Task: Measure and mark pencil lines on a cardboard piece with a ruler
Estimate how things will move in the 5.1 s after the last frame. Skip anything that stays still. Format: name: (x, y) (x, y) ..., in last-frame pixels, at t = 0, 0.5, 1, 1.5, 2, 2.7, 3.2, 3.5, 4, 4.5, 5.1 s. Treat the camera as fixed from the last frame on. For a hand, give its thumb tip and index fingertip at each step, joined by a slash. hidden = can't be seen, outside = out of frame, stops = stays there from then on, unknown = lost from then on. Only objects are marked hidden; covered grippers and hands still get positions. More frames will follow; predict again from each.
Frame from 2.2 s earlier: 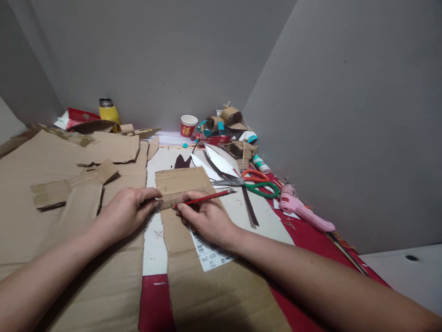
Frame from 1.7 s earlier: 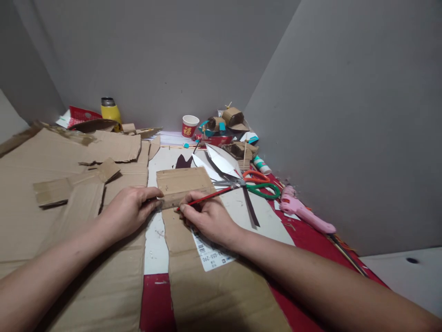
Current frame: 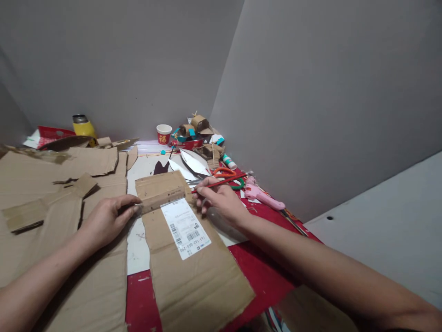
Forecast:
red pencil: (221, 183) (217, 186) (216, 186) (235, 183) (258, 184) (220, 192) (236, 186) (238, 182) stops
clear plastic ruler: (160, 200) (160, 200) (160, 200) (159, 205) (169, 221) (168, 215) stops
left hand: (137, 207)/(141, 205) (139, 206)/(140, 205) (138, 205)/(138, 204) (136, 208)/(134, 207) (142, 226)/(141, 227) (141, 221)/(139, 221) (144, 224)/(142, 222) (146, 220)/(142, 220) (144, 223)/(143, 222) (144, 224)/(143, 222) (147, 225)/(145, 222)
right hand: (196, 188)/(199, 191) (193, 192)/(196, 194) (193, 193)/(194, 193) (207, 181)/(206, 183) (224, 178)/(222, 180) (202, 205)/(203, 202) (208, 192)/(211, 195) (209, 184)/(213, 193) stops

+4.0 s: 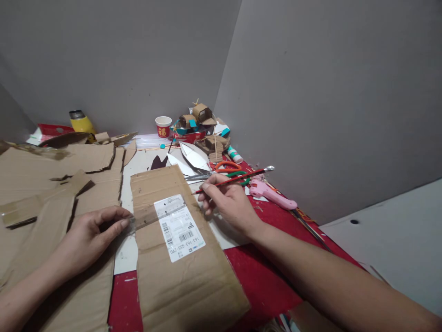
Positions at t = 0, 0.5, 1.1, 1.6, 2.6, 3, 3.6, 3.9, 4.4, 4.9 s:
red pencil: (233, 181) (236, 181) (237, 181) (225, 197) (181, 220) (181, 220) (181, 218) (181, 218) (181, 216) (226, 198)
clear plastic ruler: (157, 214) (158, 216) (159, 215) (158, 217) (151, 220) (151, 220) (151, 220) (150, 220) (150, 220) (99, 171)
left hand: (131, 222)/(132, 221) (130, 224)/(132, 220) (133, 225)/(135, 221) (130, 224)/(135, 220) (128, 227)/(136, 228) (128, 226)/(136, 227) (129, 227)/(137, 227) (128, 226)/(137, 227) (128, 228)/(137, 228) (84, 197)/(83, 199)
right hand: (200, 183)/(205, 191) (201, 183)/(206, 190) (201, 183)/(205, 191) (187, 205)/(188, 208) (156, 230)/(157, 235) (154, 228)/(155, 235) (155, 229)/(157, 236) (155, 230)/(157, 237) (151, 227)/(155, 230) (195, 188)/(192, 186)

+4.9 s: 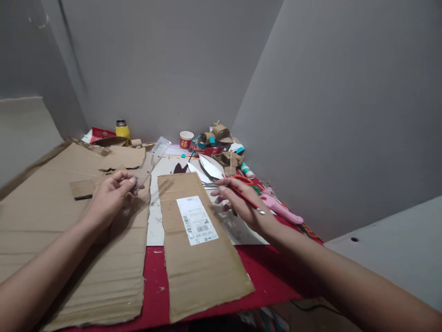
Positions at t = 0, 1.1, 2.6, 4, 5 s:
red pencil: (243, 196) (232, 197) (212, 193) (230, 191) (221, 202)
clear plastic ruler: (151, 163) (151, 190) (155, 195) (174, 190) (182, 207)
cardboard piece with white shipping label: (195, 233) (184, 231) (159, 249) (158, 238) (158, 238)
left hand: (140, 179)/(135, 182) (147, 188)/(148, 189) (139, 199)/(134, 205) (160, 186)/(153, 194) (161, 213)/(173, 205)
right hand: (219, 186)/(215, 186) (202, 202)/(207, 203) (201, 189)/(202, 187) (211, 177)/(209, 172) (206, 202)/(199, 192)

